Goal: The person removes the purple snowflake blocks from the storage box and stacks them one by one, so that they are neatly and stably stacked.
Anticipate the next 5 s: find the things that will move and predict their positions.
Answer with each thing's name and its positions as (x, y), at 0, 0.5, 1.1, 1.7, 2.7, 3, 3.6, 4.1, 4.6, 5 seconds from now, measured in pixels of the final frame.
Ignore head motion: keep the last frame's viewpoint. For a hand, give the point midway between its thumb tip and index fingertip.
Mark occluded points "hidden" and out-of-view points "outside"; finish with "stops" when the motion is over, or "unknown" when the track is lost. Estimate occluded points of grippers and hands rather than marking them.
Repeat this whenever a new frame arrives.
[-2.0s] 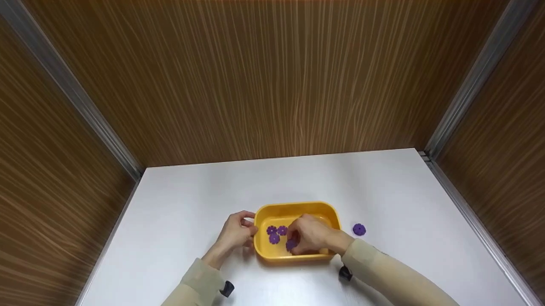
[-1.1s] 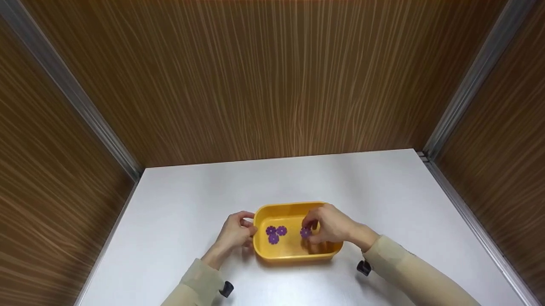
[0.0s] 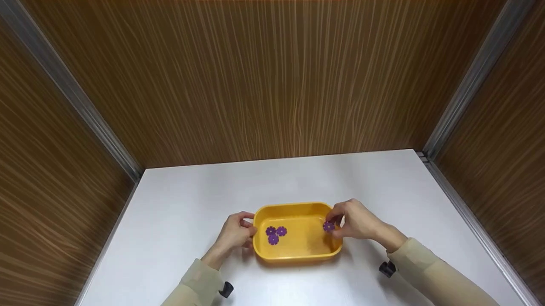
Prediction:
purple snowflake block: (329, 226) (339, 223) (349, 220) (357, 224) stops
right hand: (333, 226) (342, 223) (353, 221) (363, 223) (362, 228) (361, 228) (358, 221) (343, 217) (322, 219) (310, 218)

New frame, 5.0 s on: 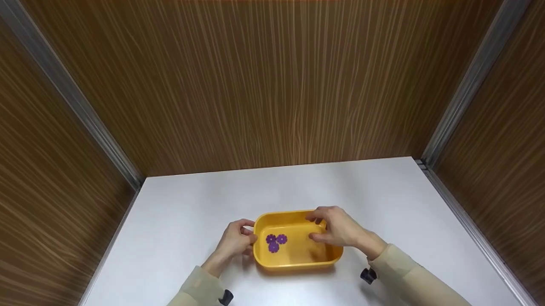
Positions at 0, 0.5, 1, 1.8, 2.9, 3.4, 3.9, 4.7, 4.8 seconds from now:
purple snowflake block: (282, 239) (282, 239) (282, 239) (282, 239) (281, 241) (285, 237) (293, 234) (310, 230) (313, 228)
right hand: (311, 226) (298, 228) (293, 231) (286, 234) (286, 241) (289, 238) (295, 234) (313, 230) (316, 228)

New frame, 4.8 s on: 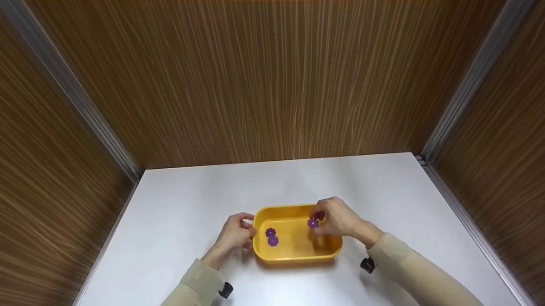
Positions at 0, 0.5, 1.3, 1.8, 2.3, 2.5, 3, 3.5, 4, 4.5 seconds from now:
purple snowflake block: (313, 223) (327, 222) (348, 217) (356, 224) (358, 229) (358, 229) (358, 229) (358, 229) hidden hidden
right hand: (316, 223) (331, 222) (351, 218) (358, 223) (362, 229) (362, 229) (362, 229) (359, 225) (346, 220) (323, 221)

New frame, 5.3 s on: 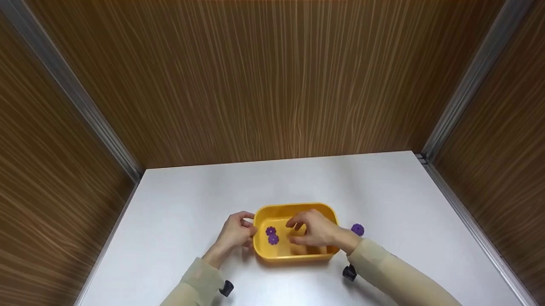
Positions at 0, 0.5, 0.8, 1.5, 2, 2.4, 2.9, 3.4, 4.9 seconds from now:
purple snowflake block: (273, 239) (273, 239) (273, 239) (275, 245) (277, 249) (277, 250) (285, 240) (297, 232) (336, 224)
right hand: (293, 231) (282, 236) (278, 238) (279, 244) (278, 248) (280, 249) (289, 240) (301, 234) (340, 224)

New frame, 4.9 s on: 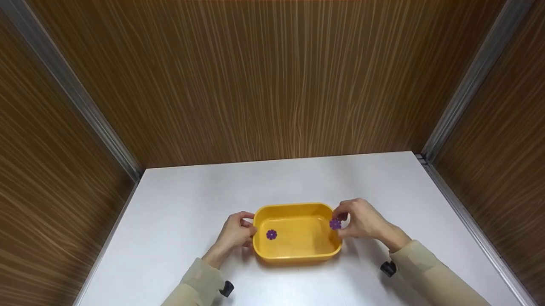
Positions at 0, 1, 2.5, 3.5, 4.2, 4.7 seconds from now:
purple snowflake block: (336, 224) (357, 223) (358, 228) stops
right hand: (339, 224) (360, 224) (362, 228) (348, 217) (310, 222) (293, 228)

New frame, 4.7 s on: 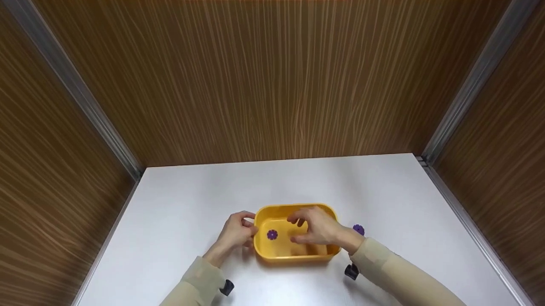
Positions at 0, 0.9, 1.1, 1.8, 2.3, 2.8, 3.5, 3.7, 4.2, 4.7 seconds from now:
purple snowflake block: (272, 235) (272, 235) (272, 235) (275, 244) (280, 244) (292, 231) (316, 219) (325, 217) (344, 214) (360, 220)
right hand: (294, 228) (279, 236) (277, 239) (279, 244) (283, 245) (296, 232) (321, 219) (328, 216) (347, 214) (362, 220)

